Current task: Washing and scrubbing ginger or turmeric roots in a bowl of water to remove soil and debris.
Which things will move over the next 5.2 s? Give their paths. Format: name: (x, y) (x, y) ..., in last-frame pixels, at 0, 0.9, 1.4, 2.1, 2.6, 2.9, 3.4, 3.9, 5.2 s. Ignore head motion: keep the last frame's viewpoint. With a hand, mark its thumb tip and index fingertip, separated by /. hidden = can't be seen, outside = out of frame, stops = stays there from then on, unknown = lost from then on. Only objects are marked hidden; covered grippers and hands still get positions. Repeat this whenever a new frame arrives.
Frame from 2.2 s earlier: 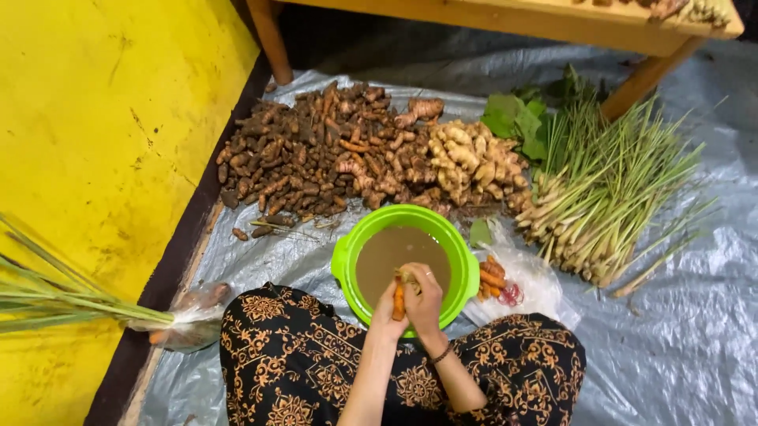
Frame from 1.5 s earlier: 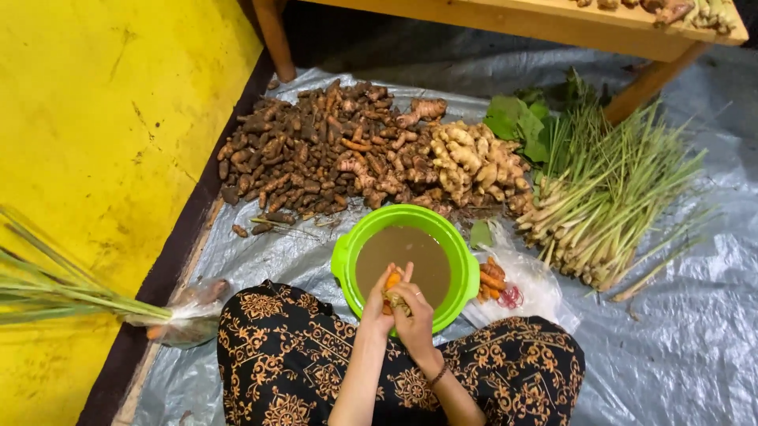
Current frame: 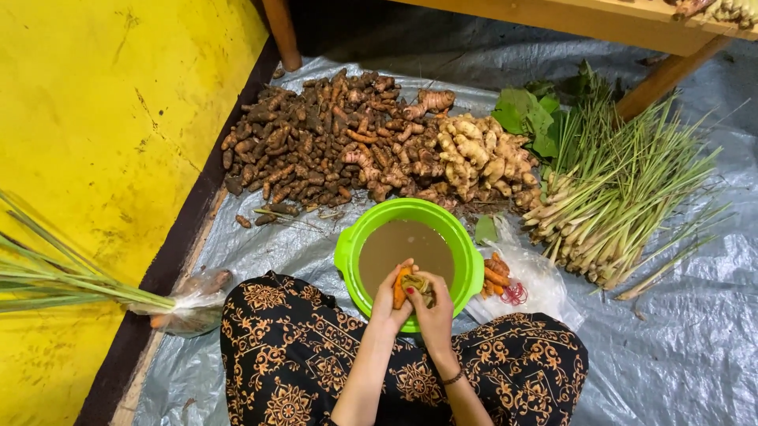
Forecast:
yellow-green scrubbing pad: (417, 286) (408, 288) (411, 283) (416, 274) (411, 281) (407, 299) (417, 292) (411, 288) (434, 273)
right hand: (410, 292)/(415, 274) (407, 292)/(401, 280) (407, 291)/(406, 273) (410, 280)/(414, 267) (401, 295)/(402, 281) (402, 301)/(396, 289) (423, 291)/(429, 276) (424, 291)/(417, 277) (447, 267)/(447, 259)

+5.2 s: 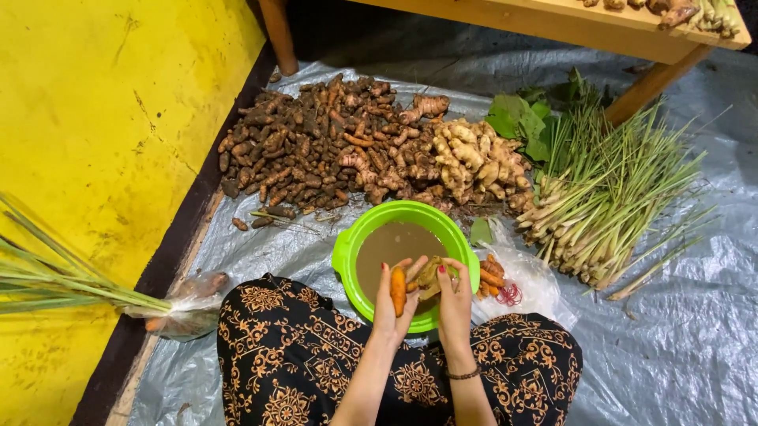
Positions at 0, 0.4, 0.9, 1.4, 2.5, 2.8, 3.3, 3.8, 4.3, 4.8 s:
orange turmeric root: (399, 289) (397, 294) (420, 295) (417, 291) (412, 292) (405, 283) (404, 276) (405, 274) (399, 272) (407, 277)
yellow-green scrubbing pad: (431, 273) (421, 282) (439, 277) (431, 279) (429, 280) (427, 284) (428, 286) (438, 283) (421, 286) (422, 294)
left hand: (384, 260)/(409, 255) (394, 268)/(404, 272) (412, 274)/(425, 264) (409, 270)/(414, 261) (406, 273)/(411, 259) (400, 271)/(397, 252) (392, 271)/(393, 261) (399, 272)/(397, 259) (392, 270)/(391, 258) (409, 278)/(406, 267)
right hand: (444, 268)/(443, 260) (424, 280)/(423, 273) (427, 274)/(432, 265) (441, 262)/(431, 259) (447, 265)/(429, 260) (448, 264)/(432, 259) (445, 266)/(431, 257) (457, 270)/(453, 253) (414, 278)/(411, 259) (428, 270)/(420, 271)

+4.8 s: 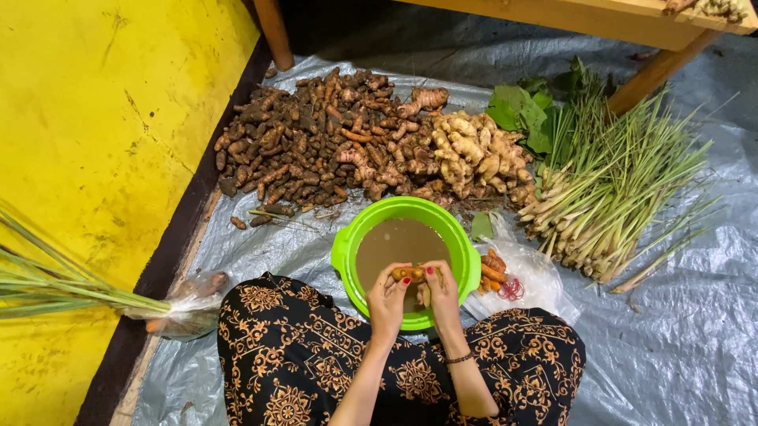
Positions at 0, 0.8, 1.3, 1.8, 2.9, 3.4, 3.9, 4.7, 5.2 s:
orange turmeric root: (409, 273) (408, 273) (405, 286) (400, 292) (395, 286) (399, 292) (402, 295) (391, 292) (400, 265)
yellow-green scrubbing pad: (424, 291) (422, 288) (423, 291) (416, 295) (415, 295) (410, 301) (422, 305) (415, 313) (407, 297)
left hand: (410, 275)/(408, 264) (400, 272)/(409, 256) (413, 274)/(409, 292) (409, 283)/(408, 304) (402, 272)/(399, 293) (402, 274)/(394, 296) (417, 292)/(403, 307) (390, 283)/(398, 286) (363, 267)/(397, 254)
right hand: (430, 267)/(421, 267) (438, 268)/(431, 267) (426, 285)/(418, 275) (426, 277)/(410, 290) (426, 274)/(404, 275) (416, 282)/(408, 284) (426, 279)/(413, 304) (408, 283)/(400, 304) (413, 275)/(399, 272)

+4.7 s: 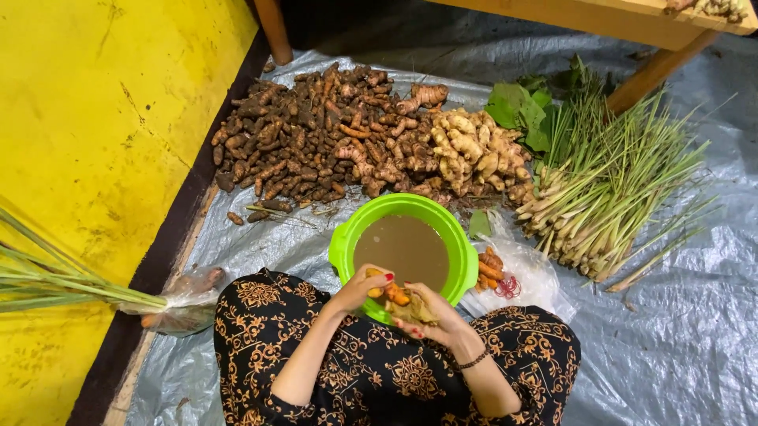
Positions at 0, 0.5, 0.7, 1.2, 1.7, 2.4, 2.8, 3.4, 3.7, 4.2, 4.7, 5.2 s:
orange turmeric root: (387, 289) (395, 262) (395, 261) (390, 273) (393, 274) (400, 274) (401, 273) (414, 270) (417, 271) (409, 266) (406, 265) (410, 270)
yellow-green scrubbing pad: (411, 309) (403, 293) (402, 300) (411, 278) (409, 279) (413, 283) (412, 284) (429, 280) (428, 276) (419, 277) (417, 277) (417, 283)
left hand: (386, 280)/(394, 282) (359, 264)/(393, 250) (395, 265)/(389, 240) (385, 270)/(392, 254) (383, 264)/(397, 257) (389, 267)/(406, 259) (393, 270)/(407, 261) (410, 272)/(422, 264) (411, 274)/(422, 266) (405, 267)/(416, 261) stops
right hand: (404, 280)/(397, 300) (409, 272)/(395, 269) (403, 272)/(392, 267) (409, 273)/(408, 263) (401, 276)/(402, 270) (402, 276)/(407, 277) (405, 275)/(408, 277) (421, 269)/(421, 276) (426, 266)/(424, 274) (411, 271)/(412, 275) (404, 276)/(406, 278) (414, 268)/(411, 272)

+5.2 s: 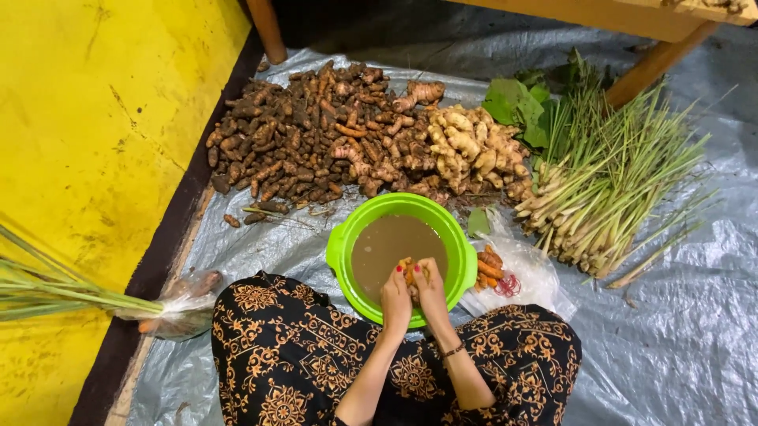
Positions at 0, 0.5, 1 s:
right hand: (412, 268)/(410, 273) (424, 261)/(420, 268) (431, 258)/(424, 266)

